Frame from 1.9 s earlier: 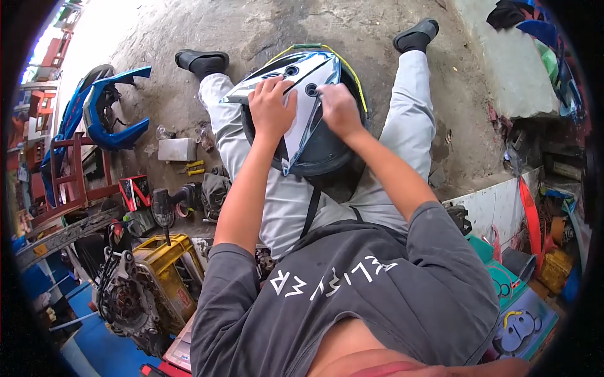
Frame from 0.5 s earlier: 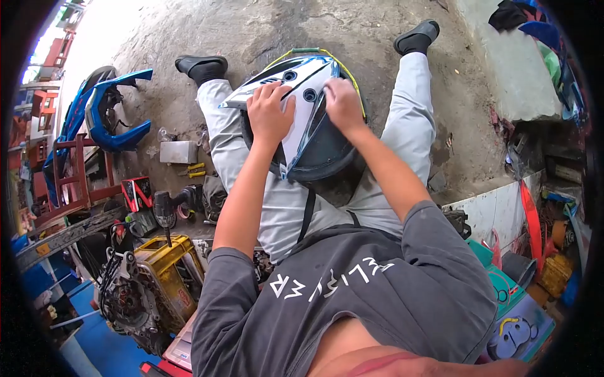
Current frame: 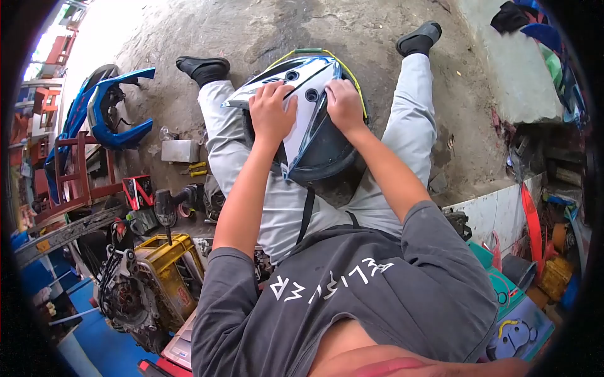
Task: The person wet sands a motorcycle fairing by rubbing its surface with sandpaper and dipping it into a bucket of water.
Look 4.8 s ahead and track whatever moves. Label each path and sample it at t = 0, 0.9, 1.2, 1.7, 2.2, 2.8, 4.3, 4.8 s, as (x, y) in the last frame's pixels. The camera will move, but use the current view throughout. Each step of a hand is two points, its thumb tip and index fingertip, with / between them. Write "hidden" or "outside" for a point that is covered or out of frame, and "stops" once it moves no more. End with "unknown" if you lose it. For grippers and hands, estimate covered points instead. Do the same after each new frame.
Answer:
right hand: (330, 90)/(327, 87) (332, 87)/(329, 88) (323, 115)/(316, 111) (316, 132)/(310, 126) (316, 121)/(313, 121) (313, 143)/(309, 141) (327, 92)/(324, 79) (326, 91)/(325, 85)

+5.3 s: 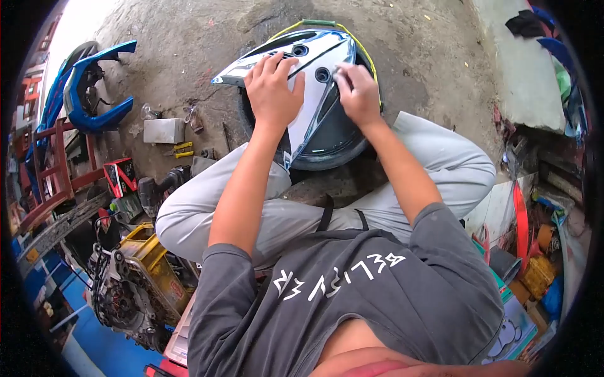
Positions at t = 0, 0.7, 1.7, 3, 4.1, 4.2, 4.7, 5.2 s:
small piece of sandpaper: (338, 74) (318, 113) (317, 107) (343, 66) (319, 106) (316, 110) (314, 119) (317, 113)
right hand: (339, 77)/(337, 66) (320, 117)/(319, 111) (321, 110)/(318, 102) (339, 67)/(341, 65) (325, 89)/(324, 87) (316, 112)/(316, 110) (316, 115)/(319, 117) (318, 111)/(323, 114)

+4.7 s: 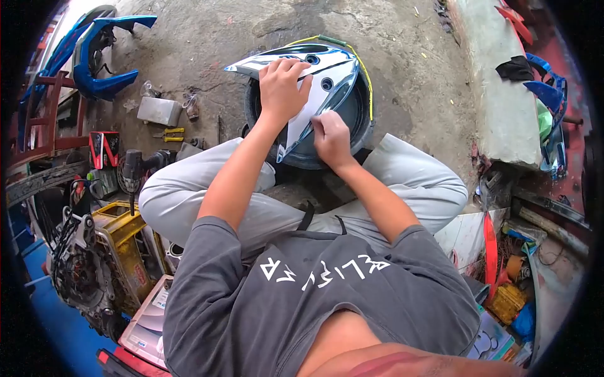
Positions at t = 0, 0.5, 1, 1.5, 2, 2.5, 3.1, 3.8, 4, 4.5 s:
small piece of sandpaper: (314, 120) (317, 115) (317, 117) (319, 115) hidden hidden hidden hidden hidden (346, 82)
right hand: (316, 117)/(319, 119) (319, 114)/(323, 117) (317, 115)/(320, 117) (317, 114)/(320, 117) (324, 105)/(324, 106) (324, 102)/(325, 102) (320, 112)/(320, 111) (342, 87)/(344, 87) (329, 91)/(332, 92) (342, 83)/(344, 79)

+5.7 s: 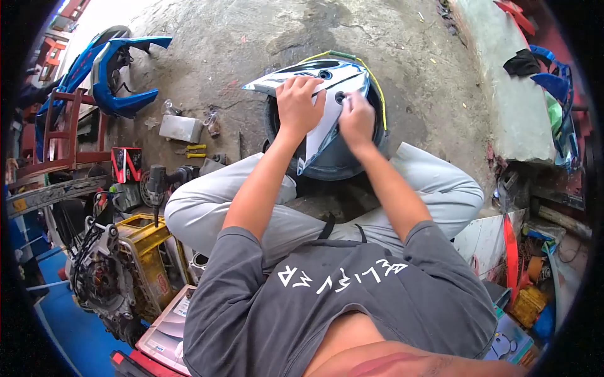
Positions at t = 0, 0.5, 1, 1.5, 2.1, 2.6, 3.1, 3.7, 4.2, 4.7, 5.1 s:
white and blue V-shaped motorcycle fairing: (331, 92) (332, 94) (321, 114) (321, 120) (323, 114) (332, 113) stops
small piece of sandpaper: hidden (354, 115) (340, 136) hidden hidden hidden hidden hidden hidden hidden hidden
left hand: (323, 91)/(321, 82) (316, 91)/(312, 83) (344, 115)/(335, 90) (333, 115)/(326, 101) (336, 109)/(338, 102) (338, 100)/(342, 85) (338, 111)/(329, 101) (339, 110)/(328, 101) (329, 102)/(318, 80) (332, 109)/(320, 81) (332, 109)/(319, 82)
right hand: (347, 100)/(346, 94) (352, 111)/(354, 109) (328, 142)/(328, 135) (347, 128)/(345, 123) (345, 126)/(348, 122) (345, 130)/(348, 127) (353, 114)/(351, 117) (350, 108)/(345, 105) (353, 108)/(347, 105) (356, 110)/(352, 104) (356, 98)/(348, 90)

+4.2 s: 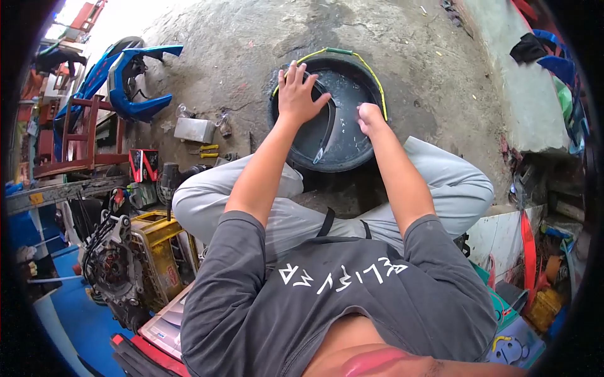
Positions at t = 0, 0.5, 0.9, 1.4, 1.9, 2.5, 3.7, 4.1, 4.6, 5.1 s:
left hand: (328, 96)/(316, 75) (332, 102)/(318, 77) (332, 103)/(317, 77) (310, 86)/(303, 71) (321, 94)/(313, 79) (330, 133)/(323, 94) (336, 127)/(335, 102) (337, 128)/(335, 102) (325, 145)/(318, 98) (324, 160)/(319, 114)
right hand: (356, 103)/(351, 100) (359, 104)/(356, 100) (354, 90)/(346, 83) (346, 88)/(339, 79) (353, 99)/(344, 89) (363, 103)/(355, 97) (363, 112)/(358, 98) (362, 114)/(360, 95) (358, 116)/(351, 115) (336, 128)/(328, 134)

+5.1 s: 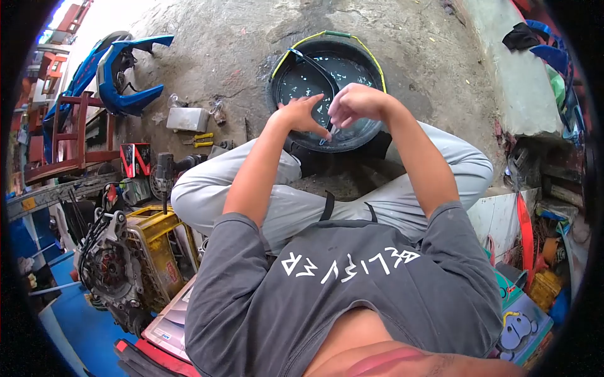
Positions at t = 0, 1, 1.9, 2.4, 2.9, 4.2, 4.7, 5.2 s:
left hand: (327, 140)/(319, 95) (322, 110)/(318, 95) (318, 111)/(315, 99) (335, 80)/(328, 81) (304, 64)/(329, 67) (333, 75)/(327, 84) (337, 77)/(332, 84) (327, 67)/(327, 81)
right hand: (339, 107)/(331, 114) (356, 90)/(341, 87) (353, 99)/(353, 100) (363, 90)/(355, 82) (357, 96)/(351, 91) (362, 85)/(352, 73) (357, 90)/(349, 76) (359, 83)/(354, 68)

